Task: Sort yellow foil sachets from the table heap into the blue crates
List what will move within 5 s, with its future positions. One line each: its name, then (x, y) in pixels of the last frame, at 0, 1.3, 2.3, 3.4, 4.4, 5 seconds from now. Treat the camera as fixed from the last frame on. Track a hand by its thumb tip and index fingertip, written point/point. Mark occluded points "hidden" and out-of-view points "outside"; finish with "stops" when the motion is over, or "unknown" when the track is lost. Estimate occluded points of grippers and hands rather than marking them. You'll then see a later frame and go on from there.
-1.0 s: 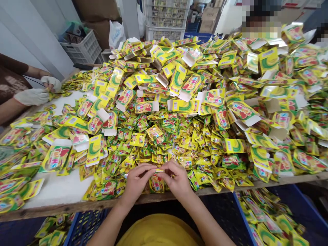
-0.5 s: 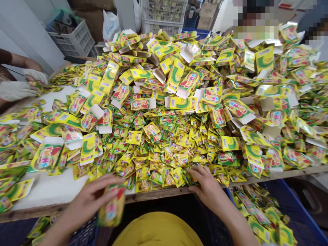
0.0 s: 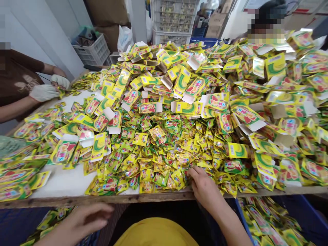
yellow watermelon-print carton: (150, 108) (169, 156) (159, 178) (152, 182) (153, 183) (113, 206)
bunch of yellow-green foil sachets: (189, 172) (197, 148) (161, 169) hidden hidden hidden
right hand: (198, 181)/(188, 177) (194, 152)/(194, 147) (168, 168)/(157, 161) (156, 173)/(155, 173) (159, 177)/(157, 175) (191, 180)/(179, 167)

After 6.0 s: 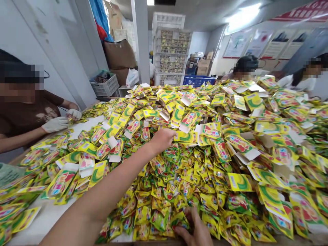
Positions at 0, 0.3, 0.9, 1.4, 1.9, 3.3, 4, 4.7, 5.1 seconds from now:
yellow watermelon-print carton: (183, 137) (187, 135) (160, 205) (158, 210) (161, 216) (152, 223) (149, 223) (139, 230) hidden
bunch of yellow-green foil sachets: (182, 220) (180, 218) (176, 172) (171, 191) (172, 197) hidden hidden hidden hidden
left hand: (173, 137)/(177, 136) (179, 138)/(184, 129) (158, 207)/(157, 212) (154, 208)/(150, 216) (157, 213)/(154, 219) unknown
right hand: (179, 224)/(182, 217) (179, 226)/(180, 221) (177, 185)/(178, 180) (171, 191)/(171, 189) (170, 198)/(168, 196) (159, 211)/(157, 210) (149, 208)/(149, 207) (192, 199)/(187, 195) (190, 216)/(180, 214)

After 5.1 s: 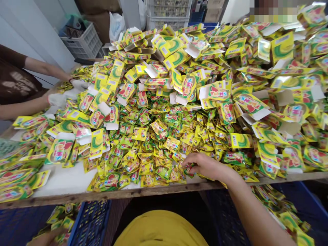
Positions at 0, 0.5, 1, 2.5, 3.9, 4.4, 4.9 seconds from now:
yellow watermelon-print carton: hidden hidden (189, 115) (158, 178) (154, 178) hidden hidden
bunch of yellow-green foil sachets: (189, 167) (191, 172) (206, 168) hidden hidden hidden hidden
bunch of yellow-green foil sachets: hidden hidden hidden hidden hidden (200, 170) (183, 177)
right hand: (191, 171)/(182, 170) (198, 172)/(190, 173) (204, 167)/(203, 163) (162, 171)/(161, 170) (206, 173)/(196, 164) (198, 168)/(195, 166) (187, 182)/(181, 174)

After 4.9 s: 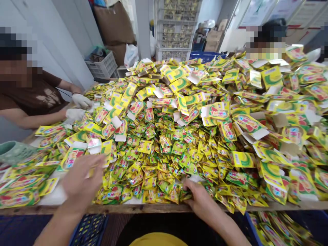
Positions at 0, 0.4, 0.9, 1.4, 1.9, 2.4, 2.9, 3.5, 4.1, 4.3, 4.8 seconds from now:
yellow watermelon-print carton: (162, 103) (167, 104) (170, 188) (169, 189) (170, 187) (170, 186) (169, 190) (168, 192) (171, 193) (172, 196) (141, 201)
bunch of yellow-green foil sachets: (186, 193) (187, 205) (179, 173) (176, 179) (171, 183) hidden hidden hidden hidden hidden hidden
left hand: (109, 161)/(114, 156) (180, 105)/(186, 104) (173, 184)/(175, 180) (173, 189)/(171, 192) (176, 196)/(176, 189) (170, 189)/(174, 181) (174, 195)/(174, 185) (165, 184)/(167, 179) (169, 197)/(173, 191) (168, 201)/(176, 191) (145, 195)/(148, 188)
right hand: (190, 199)/(183, 190) (198, 212)/(185, 207) (187, 176)/(180, 169) (179, 181)/(172, 176) (177, 181)/(174, 189) (175, 186)/(171, 184) (173, 189)/(171, 194) (171, 182)/(169, 178) (178, 194)/(172, 186) (180, 200)/(174, 189) (205, 191)/(204, 189)

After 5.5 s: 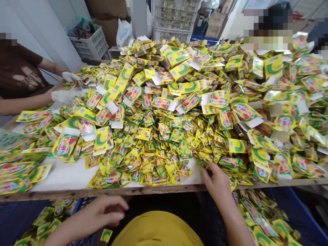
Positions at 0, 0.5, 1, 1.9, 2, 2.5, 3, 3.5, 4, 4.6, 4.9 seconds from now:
yellow watermelon-print carton: (163, 103) (163, 103) (163, 103) (163, 103) (169, 104) (164, 156) (166, 171) (173, 170) (170, 169) stops
bunch of yellow-green foil sachets: (204, 166) (185, 169) (173, 167) (174, 167) (177, 164) (185, 167) (195, 167) (178, 160) (173, 161) (175, 163) hidden
left hand: (123, 215)/(126, 214) (182, 171)/(176, 170) (152, 166)/(151, 166) (172, 124)/(175, 126) (169, 109)/(174, 110) (172, 160)/(168, 148) (166, 177)/(168, 162) (177, 174)/(174, 162) (178, 172)/(173, 161) (176, 173)/(174, 159) (175, 173)/(175, 161)
right hand: (199, 168)/(198, 164) (198, 165)/(199, 170) (172, 166)/(174, 162) (177, 169)/(176, 160) (176, 169)/(176, 162) (185, 168)/(185, 166) (189, 167)/(189, 163) (178, 163)/(177, 160) (176, 159)/(176, 158) (172, 162)/(171, 162) (168, 166)/(165, 168)

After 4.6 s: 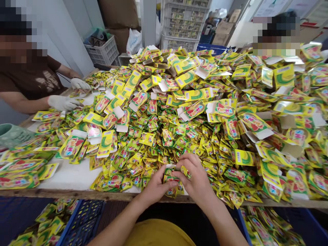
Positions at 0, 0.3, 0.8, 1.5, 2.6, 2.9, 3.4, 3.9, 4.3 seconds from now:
yellow watermelon-print carton: hidden hidden hidden hidden hidden hidden hidden (191, 117) (176, 147)
bunch of yellow foil sachets: hidden hidden hidden hidden (177, 185) (189, 164) (188, 155) (196, 166) (211, 170)
left hand: (179, 182)/(177, 167) (177, 183)/(178, 170) (166, 175)/(173, 171) (170, 172)/(171, 170) unknown
right hand: (175, 171)/(174, 170) (171, 174)/(168, 176) (177, 174)/(175, 175) (173, 172)/(172, 171) (178, 186)/(179, 183) (195, 163)/(197, 156) (190, 158)/(194, 152) (197, 166)/(194, 162) (210, 171)/(209, 165)

